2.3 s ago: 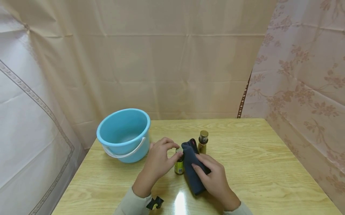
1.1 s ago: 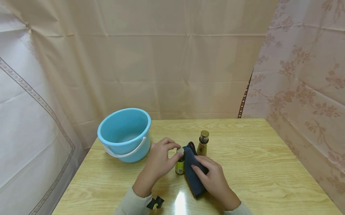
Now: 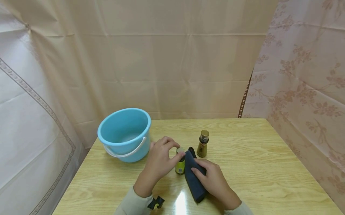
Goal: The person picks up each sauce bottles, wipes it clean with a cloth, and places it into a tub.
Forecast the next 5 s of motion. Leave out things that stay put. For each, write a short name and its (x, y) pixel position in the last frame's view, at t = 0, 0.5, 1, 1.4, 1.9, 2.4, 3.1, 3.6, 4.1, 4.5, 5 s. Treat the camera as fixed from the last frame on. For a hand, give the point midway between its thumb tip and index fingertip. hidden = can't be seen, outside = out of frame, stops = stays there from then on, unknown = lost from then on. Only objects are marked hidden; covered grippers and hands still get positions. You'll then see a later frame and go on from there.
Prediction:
folded dark blue cloth: (194, 174) (193, 172) (193, 166) (192, 167) (193, 171) (193, 175) (192, 171) (192, 166) (192, 167) (192, 170) (193, 175)

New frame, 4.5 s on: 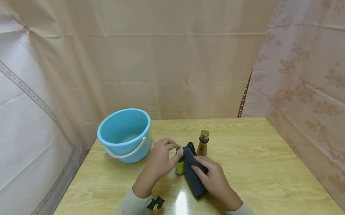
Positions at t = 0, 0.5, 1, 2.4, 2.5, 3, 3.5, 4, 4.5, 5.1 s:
small bottle with green label: (180, 165) (180, 165) (180, 165) (163, 137) (158, 132) (139, 117) (129, 116) (124, 122) (123, 128) (123, 133)
folded dark blue cloth: (192, 170) (194, 175) (210, 172) (231, 167) stops
left hand: (183, 151) (182, 149) (182, 152) (161, 122) (157, 116) (137, 100) (129, 101) (122, 111) (119, 117) (118, 122)
right hand: (192, 162) (193, 163) (212, 160) (236, 156) stops

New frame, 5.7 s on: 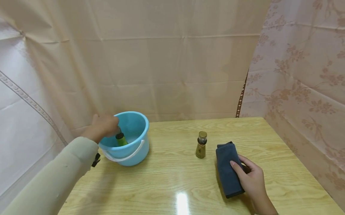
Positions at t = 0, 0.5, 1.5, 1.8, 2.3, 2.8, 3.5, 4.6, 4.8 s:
left hand: (117, 131) (119, 133) (124, 125) (136, 113) (166, 115) (193, 128) (203, 138) stops

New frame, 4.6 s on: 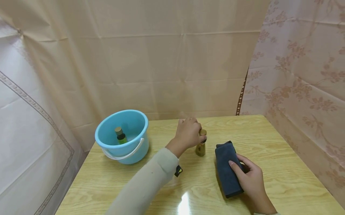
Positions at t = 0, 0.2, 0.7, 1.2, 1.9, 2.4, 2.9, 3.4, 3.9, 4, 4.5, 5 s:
small bottle with gold label: (201, 145) (201, 146) (196, 152) (190, 159) (187, 163) stops
folded dark blue cloth: (227, 169) (227, 169) (227, 169) (225, 170) (215, 165) (204, 160) (202, 161) (200, 165) (199, 168) (199, 169) (199, 173) (199, 176)
left hand: (203, 137) (203, 139) (199, 142) (193, 149) (189, 150) stops
right hand: (231, 157) (232, 157) (231, 157) (228, 158) (219, 154) (208, 148) (206, 152) (203, 156) (202, 157) (201, 158) (200, 160) (199, 162)

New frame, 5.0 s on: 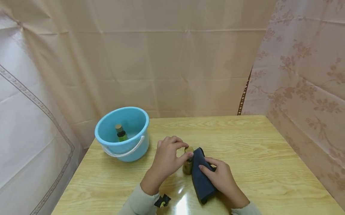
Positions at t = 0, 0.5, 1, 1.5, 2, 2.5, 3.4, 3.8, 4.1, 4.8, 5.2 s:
folded dark blue cloth: (200, 176) (200, 174) (201, 168) (201, 167) (200, 169) (200, 172) (201, 174) (201, 170) stops

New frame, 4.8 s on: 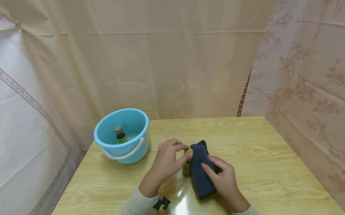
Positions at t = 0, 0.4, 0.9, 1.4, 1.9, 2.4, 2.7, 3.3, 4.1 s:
folded dark blue cloth: (201, 170) (200, 171) (200, 177) (200, 178) (201, 174) (201, 170) (201, 173) (200, 176) (201, 179)

